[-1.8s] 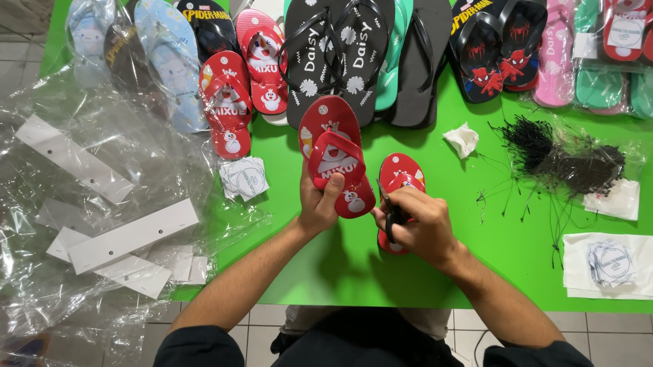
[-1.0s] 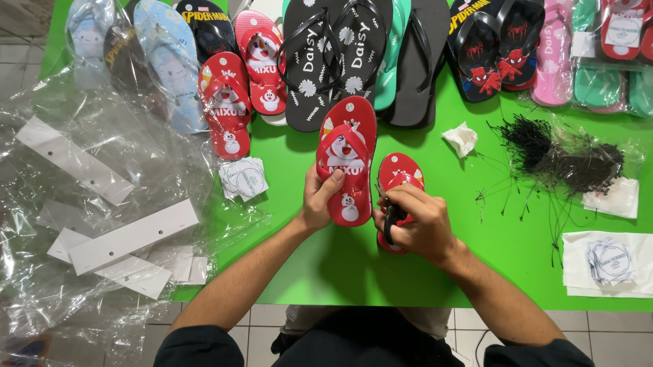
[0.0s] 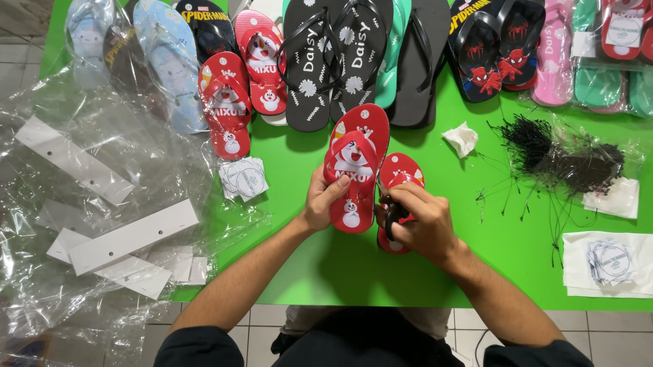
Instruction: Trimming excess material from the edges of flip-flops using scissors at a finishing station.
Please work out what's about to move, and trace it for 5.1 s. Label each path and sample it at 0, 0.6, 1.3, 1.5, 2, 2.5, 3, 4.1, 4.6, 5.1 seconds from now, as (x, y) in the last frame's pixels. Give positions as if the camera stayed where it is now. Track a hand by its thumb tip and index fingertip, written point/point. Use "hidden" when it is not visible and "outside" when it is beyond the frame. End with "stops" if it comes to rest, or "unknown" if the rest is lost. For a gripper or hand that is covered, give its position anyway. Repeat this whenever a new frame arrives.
red Mixue flip-flop: (355, 168) (349, 171) (362, 188) (371, 139) (346, 154) (339, 155) (339, 159) (354, 170) (352, 166) (348, 154)
black-handled scissors: (389, 212) (416, 198) (437, 180) (441, 179) (393, 210) (401, 197) (402, 206) (414, 188) (407, 197) (412, 192)
red Mixue flip-flop: (400, 201) (400, 201) (400, 201) (400, 201) (400, 201) (409, 203) stops
left hand: (349, 172)/(360, 167) (346, 194)/(373, 157) (326, 159)/(377, 165) (271, 138)/(351, 137) (364, 184)/(336, 141) (339, 167)/(326, 138) (331, 165)/(331, 136) (345, 174)/(352, 143) (339, 168)/(347, 143) (365, 181)/(347, 146)
right hand: (377, 204)/(385, 199) (396, 187)/(408, 187) (411, 170)/(428, 168) (406, 172)/(429, 169) (368, 206)/(391, 202) (374, 200)/(391, 193) (371, 205)/(390, 198) (382, 193)/(406, 183) (372, 207)/(396, 191) (380, 194)/(402, 185)

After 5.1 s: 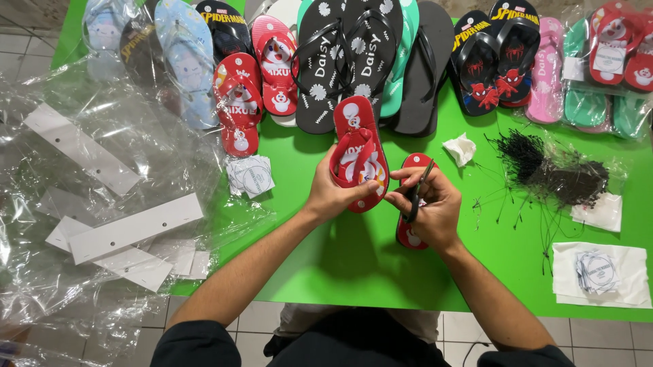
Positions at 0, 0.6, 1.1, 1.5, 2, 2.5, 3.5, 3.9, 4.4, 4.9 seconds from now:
red Mixue flip-flop: (359, 154) (336, 149) (345, 149) (350, 152) stops
black-handled scissors: (418, 193) (404, 200) (391, 207) stops
red Mixue flip-flop: (417, 201) (439, 196) (443, 192) stops
left hand: (375, 180)/(358, 146) (362, 169)/(335, 138) (372, 171)/(341, 138) (378, 174)/(350, 144) (382, 178)/(351, 146) (382, 181)/(353, 152) (383, 179)/(354, 150) (379, 177)/(351, 148) (377, 180)/(351, 147) (381, 181)/(355, 151)
right hand: (388, 194)/(408, 186) (379, 199)/(390, 191) (367, 211)/(379, 195) (371, 206)/(383, 192) (371, 212)/(384, 198) (378, 203)/(385, 199) (383, 203)/(387, 202) (384, 204)/(391, 203) (379, 206)/(388, 207) (381, 201)/(387, 200)

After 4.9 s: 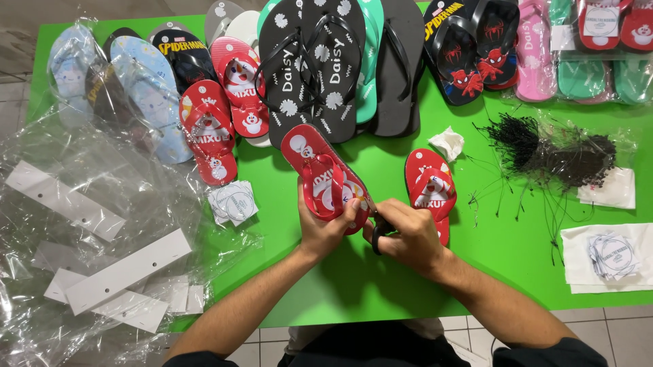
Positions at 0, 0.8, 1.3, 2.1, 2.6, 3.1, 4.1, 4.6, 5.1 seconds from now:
right hand: (363, 219)/(369, 218) (358, 231)/(365, 220) (352, 233)/(367, 215) (359, 227)/(378, 226) (360, 232)/(375, 230) (362, 229)/(375, 228) stops

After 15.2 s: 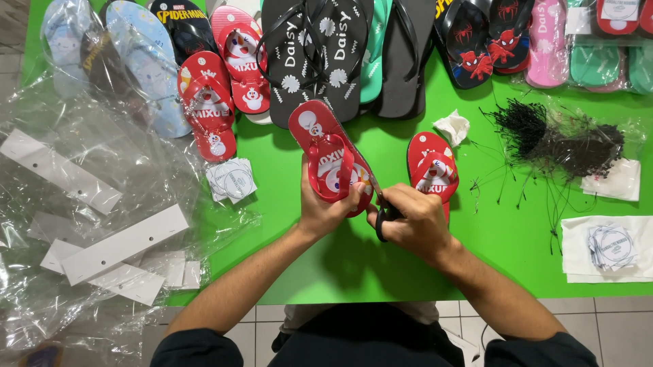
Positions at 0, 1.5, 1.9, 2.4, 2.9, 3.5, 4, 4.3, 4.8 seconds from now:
red Mixue flip-flop: (331, 157) (342, 160) (342, 160) (338, 160) (331, 163) (370, 213) (368, 187) (361, 196) (334, 187)
black-handled scissors: (382, 203) (386, 201) (388, 201) (388, 205) (420, 207) (420, 202) (419, 195) (410, 199) (393, 197)
left hand: (361, 183)/(333, 149) (366, 194)/(344, 155) (365, 191)/(343, 154) (363, 193)/(338, 152) (361, 194)/(331, 165) (358, 183)/(360, 186) (343, 182)/(330, 140) (349, 179)/(372, 163) (333, 165)/(362, 168)
right hand: (372, 203)/(382, 206) (378, 202)/(386, 204) (381, 205)/(386, 207) (376, 206)/(380, 203) (389, 208)/(397, 202) (394, 217)/(404, 204) (387, 201)/(410, 193) (377, 208)/(396, 195) (371, 207)/(376, 189)

